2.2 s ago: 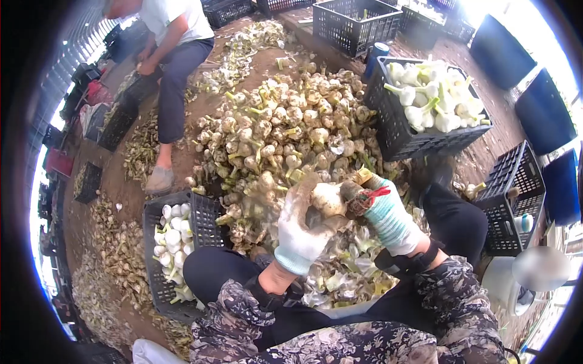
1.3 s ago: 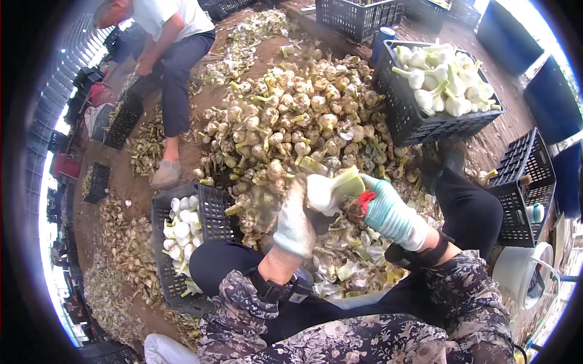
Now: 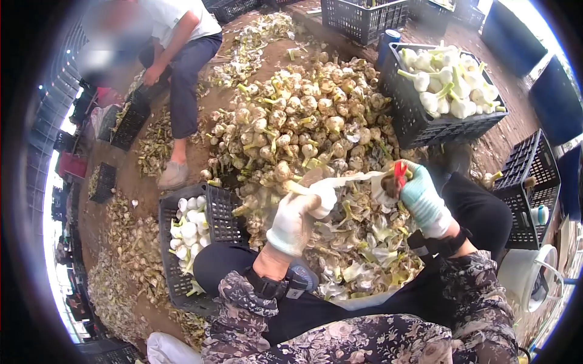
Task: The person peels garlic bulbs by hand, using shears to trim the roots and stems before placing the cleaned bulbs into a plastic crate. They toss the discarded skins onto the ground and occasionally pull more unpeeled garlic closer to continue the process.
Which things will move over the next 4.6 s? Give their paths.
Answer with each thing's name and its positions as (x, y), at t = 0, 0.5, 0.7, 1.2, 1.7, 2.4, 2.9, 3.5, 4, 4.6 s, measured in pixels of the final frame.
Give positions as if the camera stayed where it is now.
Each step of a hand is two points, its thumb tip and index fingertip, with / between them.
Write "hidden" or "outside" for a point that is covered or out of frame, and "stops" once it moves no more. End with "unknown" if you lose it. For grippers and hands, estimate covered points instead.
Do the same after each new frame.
small cutting tool with red-wrapped handle: (398, 179) (376, 214) (361, 213) (368, 201) (367, 214) (382, 213) (353, 213) (352, 233) (468, 93) (519, 95)
garlic bulb with stem: (321, 197) (334, 212) (326, 213) (332, 204) (325, 197) (323, 209) (330, 209) (306, 195) (449, 98) (507, 88)
left hand: (315, 197)/(323, 181) (326, 194)/(342, 188) (312, 185)/(326, 190) (312, 178)/(324, 190) (310, 175)/(313, 176) (298, 179)/(325, 187) (330, 189)/(342, 190) (269, 176)/(298, 174) (298, 174)/(309, 175) (315, 167)/(322, 170)
right hand: (389, 184)/(383, 170) (349, 217)/(351, 177) (349, 216)/(346, 202) (363, 203)/(353, 192) (340, 212)/(348, 192) (363, 219)/(354, 219) (350, 210)/(345, 197) (354, 231)/(351, 202) (464, 82)/(456, 77) (509, 94)/(514, 86)

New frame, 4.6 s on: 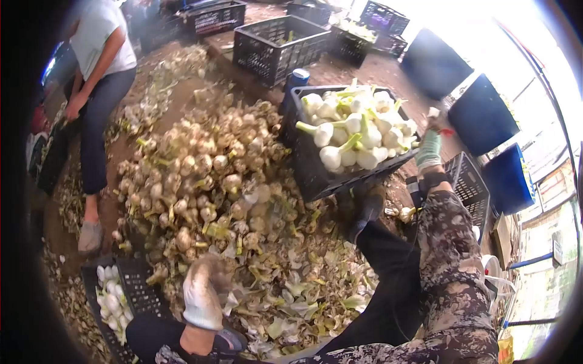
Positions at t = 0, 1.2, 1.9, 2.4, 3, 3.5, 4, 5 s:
small cutting tool with red-wrapped handle: (441, 130) (244, 263) (280, 269) (285, 270) (287, 276) (281, 282) (302, 303) (299, 294)
garlic bulb with stem: hidden (234, 267) (242, 289) (244, 280) (248, 291) (239, 288) (239, 295) (258, 296)
left hand: (202, 262)/(212, 257) (141, 273)/(150, 265) (233, 298)/(245, 271) (264, 306)/(236, 262) (257, 305)/(239, 283) (222, 288)/(243, 280) (249, 304)/(232, 265) (264, 310)/(251, 271)
right hand: (428, 130)/(435, 121) (232, 268)/(237, 252) (273, 272)/(260, 255) (275, 265)/(260, 257) (269, 284)/(263, 275) (261, 287)/(261, 278) (278, 310)/(271, 303) (285, 299)/(280, 297)

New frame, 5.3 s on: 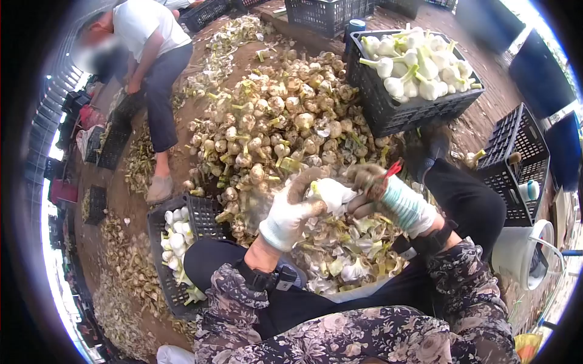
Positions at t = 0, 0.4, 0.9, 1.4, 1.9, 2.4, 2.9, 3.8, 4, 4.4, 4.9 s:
small cutting tool with red-wrapped handle: (383, 181) (373, 191) (368, 185) (352, 204) (358, 206) (360, 209) (355, 232) (486, 52) (477, 48) (380, 181) (359, 162)
garlic bulb with stem: (328, 194) (319, 204) (324, 198) (314, 202) (312, 202) (303, 199) (314, 182) (470, 55) hidden hidden hidden
left hand: (322, 206)/(319, 174) (307, 198)/(334, 181) (308, 181)/(324, 171) (296, 174)/(316, 170) (300, 179)/(298, 152) (290, 175)/(301, 153) (302, 160)/(320, 147) (337, 154)/(346, 156) (333, 145)/(343, 149) (307, 146)/(319, 146) (296, 162)/(303, 156)
right hand: (359, 181)/(353, 177) (348, 200)/(341, 197) (354, 186)/(345, 192) (330, 203)/(327, 198) (334, 206)/(333, 195) (362, 204)/(360, 191) (366, 226)/(364, 219) (475, 43)/(471, 47) (464, 51)/(469, 52) (382, 179)/(388, 173) (339, 163)/(349, 143)

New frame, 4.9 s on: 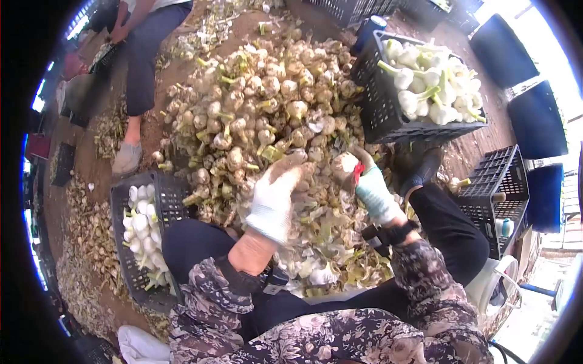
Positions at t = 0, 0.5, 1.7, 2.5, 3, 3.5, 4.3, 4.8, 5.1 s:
small cutting tool with red-wrapped handle: (356, 174) (408, 217) (385, 249) (357, 249) (397, 250) (367, 259) (391, 238) (379, 234) (385, 229)
garlic bulb with stem: (344, 166) (343, 195) (362, 242) (348, 271) (343, 266) (343, 265) (333, 274) (337, 261) (334, 262)
left hand: (296, 170)/(302, 161) (360, 219)/(343, 161) (352, 249)/(348, 225) (357, 289)/(344, 240) (350, 281)/(339, 244) (350, 277)/(336, 242) (324, 262)/(331, 246) (333, 251)/(327, 221) (321, 238)/(332, 221)
right hand: (336, 173)/(348, 150) (393, 202)/(377, 194) (386, 250)/(382, 242) (360, 250)/(361, 235) (376, 258)/(371, 257) (364, 260)/(366, 246) (379, 240)/(375, 238) (371, 242)/(366, 224) (374, 240)/(370, 235)

